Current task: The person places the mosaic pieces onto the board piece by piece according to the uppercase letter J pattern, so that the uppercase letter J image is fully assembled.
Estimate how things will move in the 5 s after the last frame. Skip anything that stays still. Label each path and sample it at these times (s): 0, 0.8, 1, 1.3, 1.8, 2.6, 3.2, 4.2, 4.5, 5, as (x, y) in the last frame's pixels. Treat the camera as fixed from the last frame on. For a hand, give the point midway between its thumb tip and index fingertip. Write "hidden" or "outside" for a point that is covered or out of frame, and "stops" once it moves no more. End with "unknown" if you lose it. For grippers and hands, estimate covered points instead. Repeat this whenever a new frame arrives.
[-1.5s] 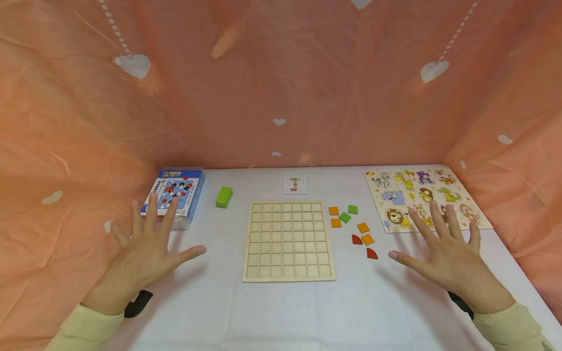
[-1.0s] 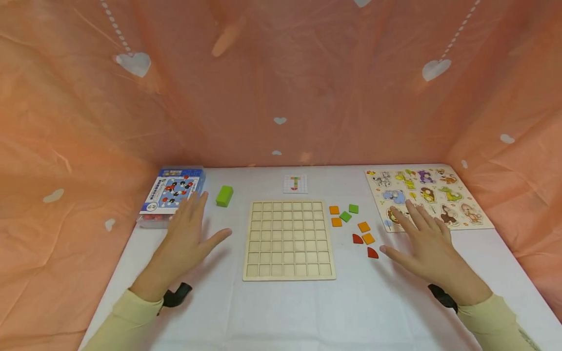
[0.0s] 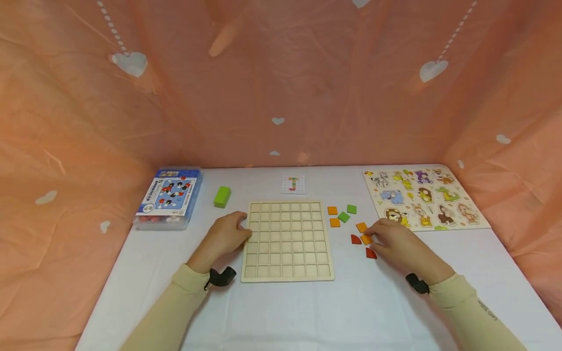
orange square mosaic tile: (366, 239) (367, 238) (364, 233) (333, 223) (290, 214) (276, 216) stops
right hand: (365, 241) (366, 239) (362, 234) (332, 226) (290, 215) (274, 217) (274, 218) (290, 212) (315, 212) (349, 215)

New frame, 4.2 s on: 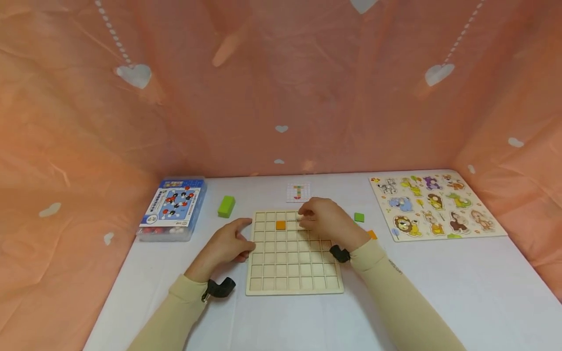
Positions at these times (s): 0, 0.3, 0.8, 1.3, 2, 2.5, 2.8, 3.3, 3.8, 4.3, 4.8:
orange square mosaic tile: (372, 234) (372, 234) (372, 234) (372, 234) (370, 234) (370, 234) (369, 234) (364, 231) (317, 220) (302, 222) (302, 223)
right hand: (296, 220) (321, 220) (357, 222) (365, 231) (368, 234) (368, 235) (367, 235) (362, 233) (317, 222) (301, 223) (300, 223)

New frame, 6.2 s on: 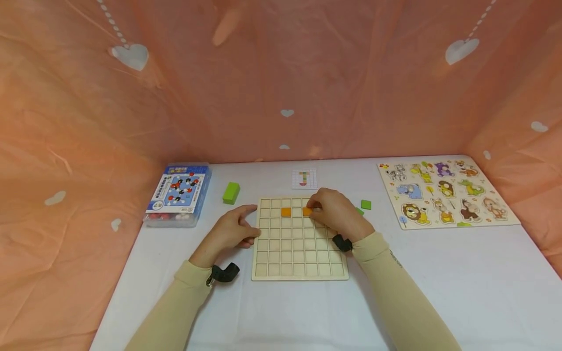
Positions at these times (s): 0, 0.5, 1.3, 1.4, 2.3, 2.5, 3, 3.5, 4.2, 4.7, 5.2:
green square mosaic tile: (366, 204) (366, 204) (365, 203) (366, 203) (366, 204) (365, 204) (364, 204) (330, 206) (297, 211) stops
right hand: (305, 212) (312, 209) (362, 203) (363, 204) (364, 205) (364, 205) (361, 205) (326, 208) (294, 213) stops

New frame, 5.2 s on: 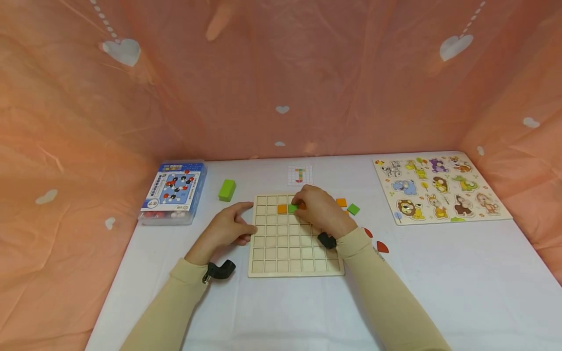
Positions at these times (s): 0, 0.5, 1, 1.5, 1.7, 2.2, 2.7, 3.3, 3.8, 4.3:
orange square mosaic tile: (344, 216) (344, 216) (344, 216) (344, 216) (344, 216) (344, 216) (344, 216) (343, 216) (343, 215) (331, 215)
right hand: (290, 209) (290, 209) (290, 209) (290, 210) (297, 207) (348, 209) (344, 214) (342, 217) (341, 216) (327, 217)

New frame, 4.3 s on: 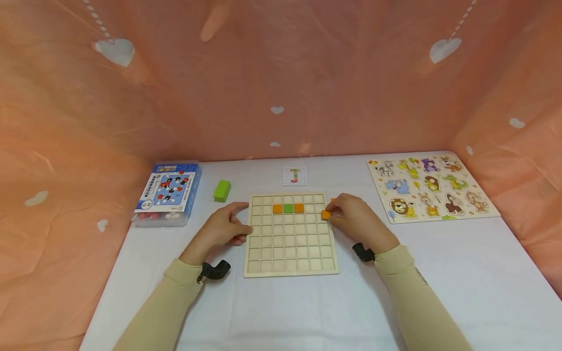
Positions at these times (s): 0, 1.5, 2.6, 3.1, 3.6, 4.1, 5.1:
orange square mosaic tile: (326, 214) (288, 218) stops
right hand: (323, 216) (286, 220) (295, 216) (337, 210) (349, 209) stops

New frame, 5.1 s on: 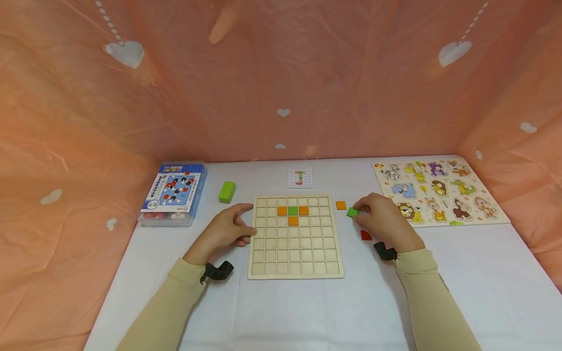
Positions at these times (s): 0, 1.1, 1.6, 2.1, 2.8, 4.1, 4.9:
green square mosaic tile: (352, 213) (295, 227) stops
right hand: (350, 214) (294, 230) (294, 230) (292, 232) (306, 217) (338, 205) (338, 206)

